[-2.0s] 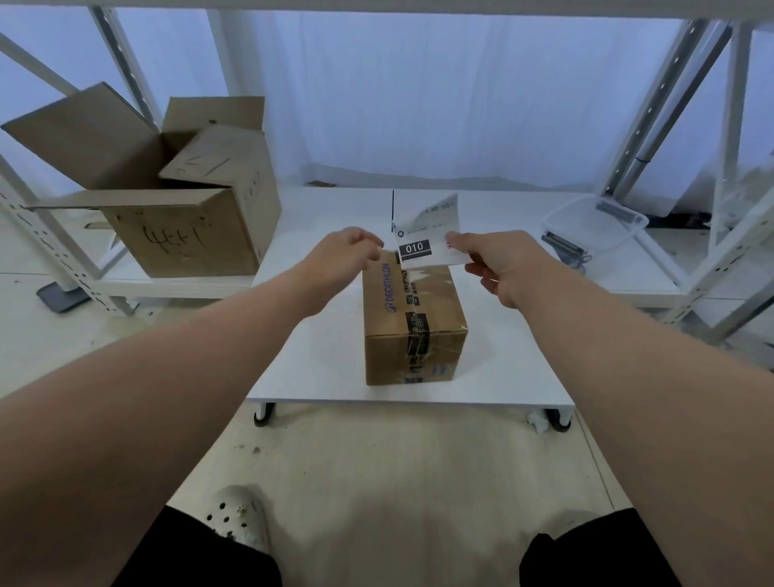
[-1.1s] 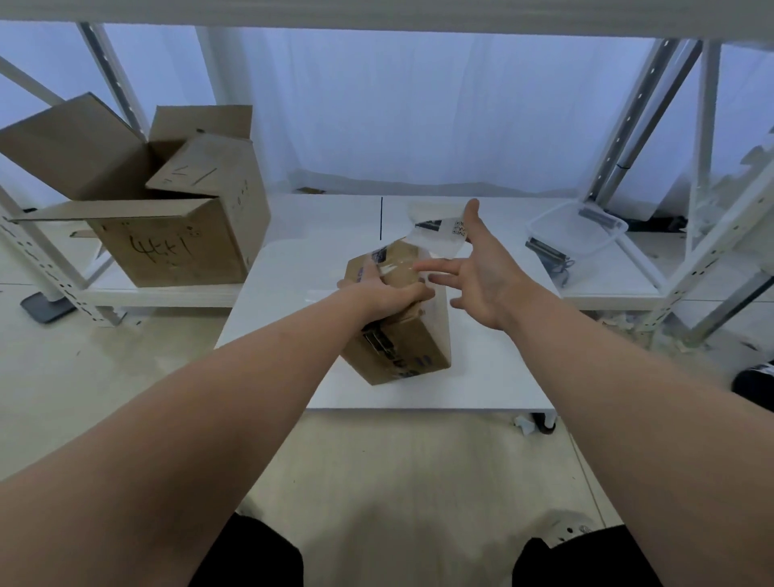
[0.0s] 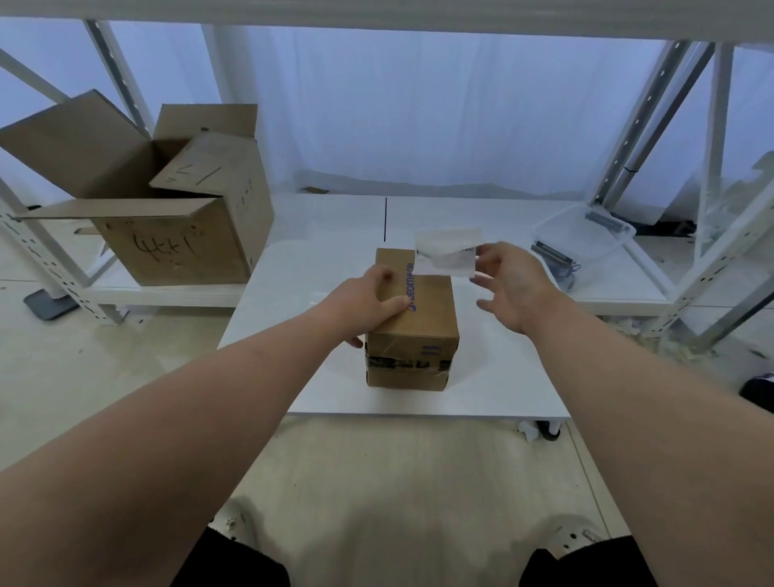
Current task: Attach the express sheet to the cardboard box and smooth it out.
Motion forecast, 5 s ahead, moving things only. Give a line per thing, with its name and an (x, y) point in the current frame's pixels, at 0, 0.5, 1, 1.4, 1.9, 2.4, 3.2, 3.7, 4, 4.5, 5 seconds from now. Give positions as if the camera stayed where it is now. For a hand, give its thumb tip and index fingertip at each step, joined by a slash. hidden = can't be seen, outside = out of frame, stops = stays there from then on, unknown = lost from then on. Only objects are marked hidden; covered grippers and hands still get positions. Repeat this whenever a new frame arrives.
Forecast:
white express shipping label: (446, 252) (420, 262) (431, 263) (420, 269) (420, 269) (423, 276) stops
left hand: (409, 297)/(391, 271) (401, 306)/(402, 283) (406, 262)/(408, 262) (399, 286)/(404, 266) (401, 275)/(379, 258) (409, 280)/(387, 265) (409, 281)/(389, 266) (416, 286)/(389, 268) (405, 288)/(378, 272) (407, 288)/(387, 285) (396, 290)/(380, 278)
right hand: (478, 262)/(463, 250) (430, 263)/(442, 272) (446, 263)/(456, 274) (435, 275)/(448, 274) (437, 276)/(451, 280) (431, 276)/(455, 280) (427, 284)/(451, 286) (422, 284)/(453, 293) (429, 286)/(456, 296) (424, 288)/(449, 289) (425, 283)/(422, 301)

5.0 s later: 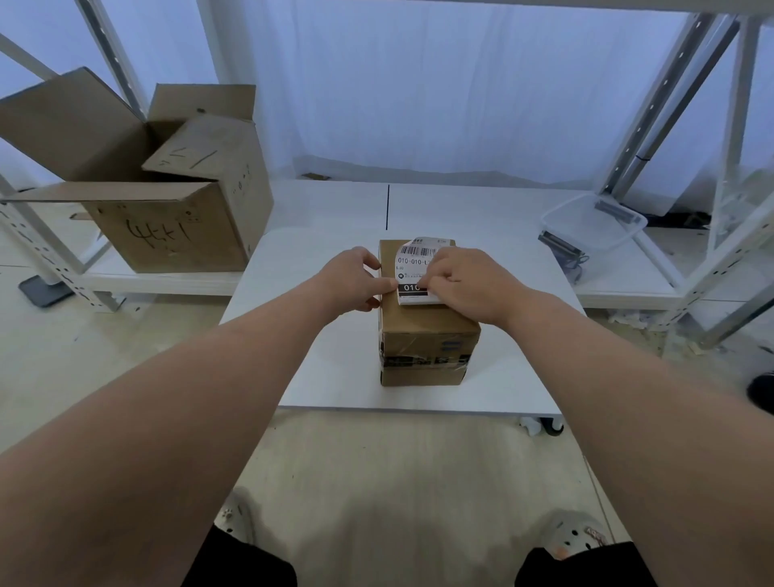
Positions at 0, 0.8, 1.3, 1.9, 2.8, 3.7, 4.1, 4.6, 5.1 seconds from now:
left hand: (398, 281)/(381, 268) (409, 273)/(420, 265) (406, 273)/(407, 260) (393, 278)/(400, 263) (403, 277)/(413, 265) (419, 259)/(416, 256) (403, 257)/(410, 253) (410, 263)/(401, 239) (404, 262)/(399, 241)
right hand: (428, 274)/(425, 293) (439, 262)/(437, 261) (428, 264)/(419, 270) (424, 266)/(416, 280) (438, 263)/(435, 284) (443, 244)/(429, 275) (439, 252)/(432, 278) (430, 248)/(420, 270) (436, 249)/(431, 241)

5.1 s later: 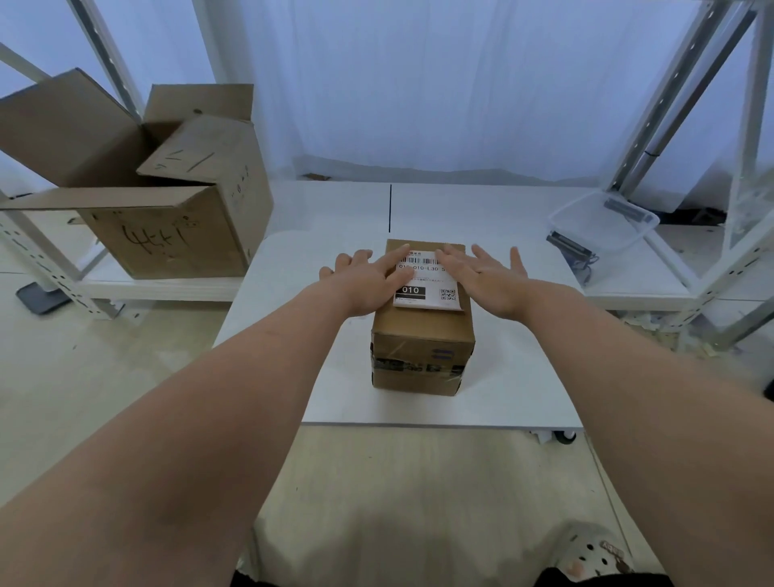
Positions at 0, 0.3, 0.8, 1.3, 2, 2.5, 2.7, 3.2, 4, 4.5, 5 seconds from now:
left hand: (410, 269)/(404, 245) (416, 266)/(426, 250) (412, 275)/(403, 250) (425, 283)/(395, 240) (420, 249)/(390, 238) (422, 257)/(391, 239) (432, 257)/(392, 239) (418, 246)/(390, 240) (419, 280)/(417, 249) (433, 263)/(418, 235) (424, 267)/(439, 264)
right hand: (444, 255)/(438, 246) (428, 252)/(419, 248) (422, 269)/(415, 258) (422, 271)/(455, 237) (440, 252)/(451, 238) (436, 252)/(444, 238) (437, 250)/(443, 238) (432, 248)/(446, 237) (435, 272)/(430, 248) (438, 258)/(435, 241) (445, 250)/(435, 241)

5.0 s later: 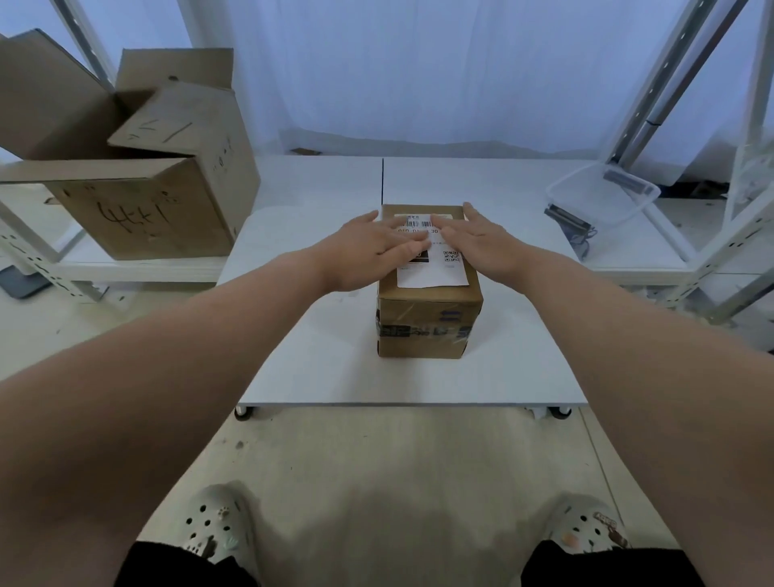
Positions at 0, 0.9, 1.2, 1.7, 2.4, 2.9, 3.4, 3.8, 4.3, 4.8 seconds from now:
left hand: (416, 240)/(432, 237) (414, 233)/(423, 236) (389, 254)/(414, 245) (393, 253)/(419, 246) (393, 246)/(420, 246) (439, 238)/(432, 230) (430, 247)/(433, 228) (430, 259)/(430, 231) (428, 283)/(429, 235) (426, 247)/(422, 232)
right hand: (439, 222)/(428, 213) (437, 278)/(430, 259) (436, 263)/(437, 269) (447, 257)/(449, 267) (445, 268)/(447, 273) (438, 232)/(424, 220) (432, 249)/(431, 226) (425, 263)/(429, 228) (415, 254)/(426, 229) (440, 258)/(442, 235)

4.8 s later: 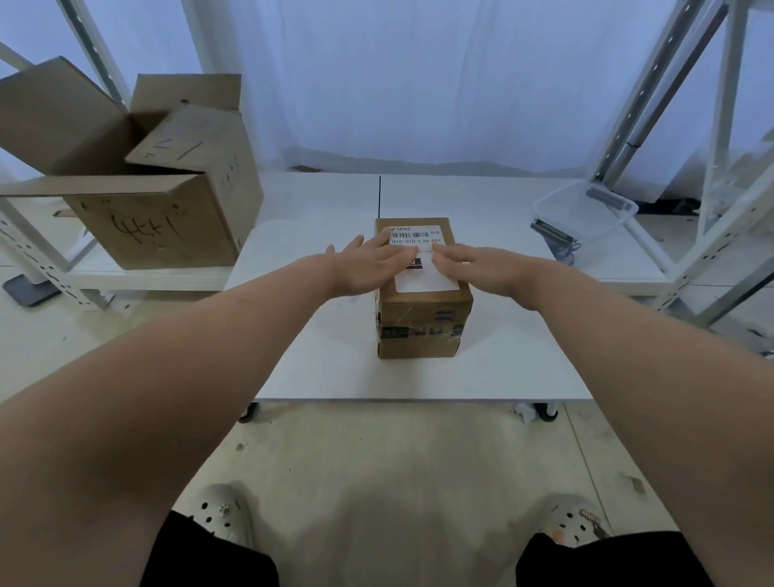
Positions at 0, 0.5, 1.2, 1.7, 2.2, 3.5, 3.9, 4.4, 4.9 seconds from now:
left hand: (418, 255)/(415, 243) (422, 293)/(415, 247) (443, 274)/(436, 244) (398, 245)/(391, 225) (401, 250)/(390, 223) (406, 237)/(382, 213) (391, 233)/(383, 243) (409, 224)/(377, 227) (373, 216)/(372, 244)
right hand: (430, 266)/(432, 245) (427, 289)/(435, 242) (445, 274)/(440, 247) (454, 262)/(444, 245) (423, 245)/(418, 223) (415, 241)/(427, 224) (430, 239)/(438, 219) (416, 226)/(431, 243) (439, 222)/(439, 245)

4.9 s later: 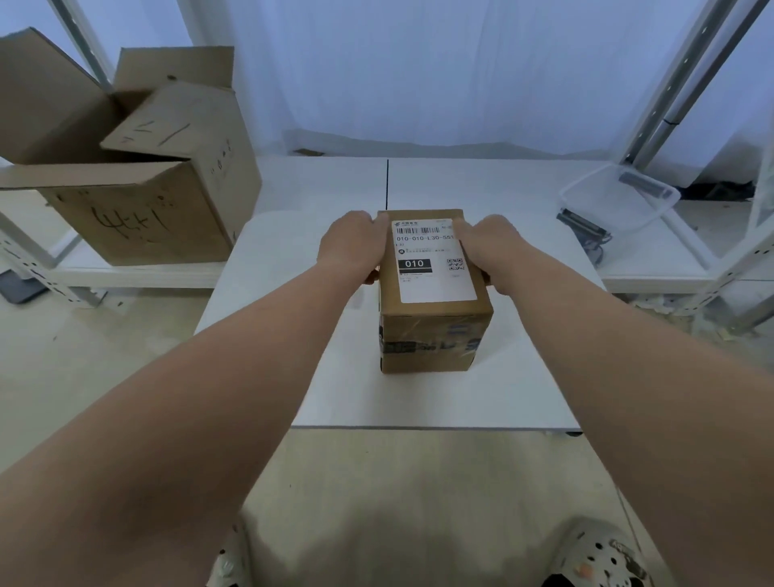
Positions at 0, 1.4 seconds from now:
left hand: (380, 211)/(379, 243) (424, 324)/(412, 265)
right hand: (458, 218)/(458, 244) (438, 332)/(445, 263)

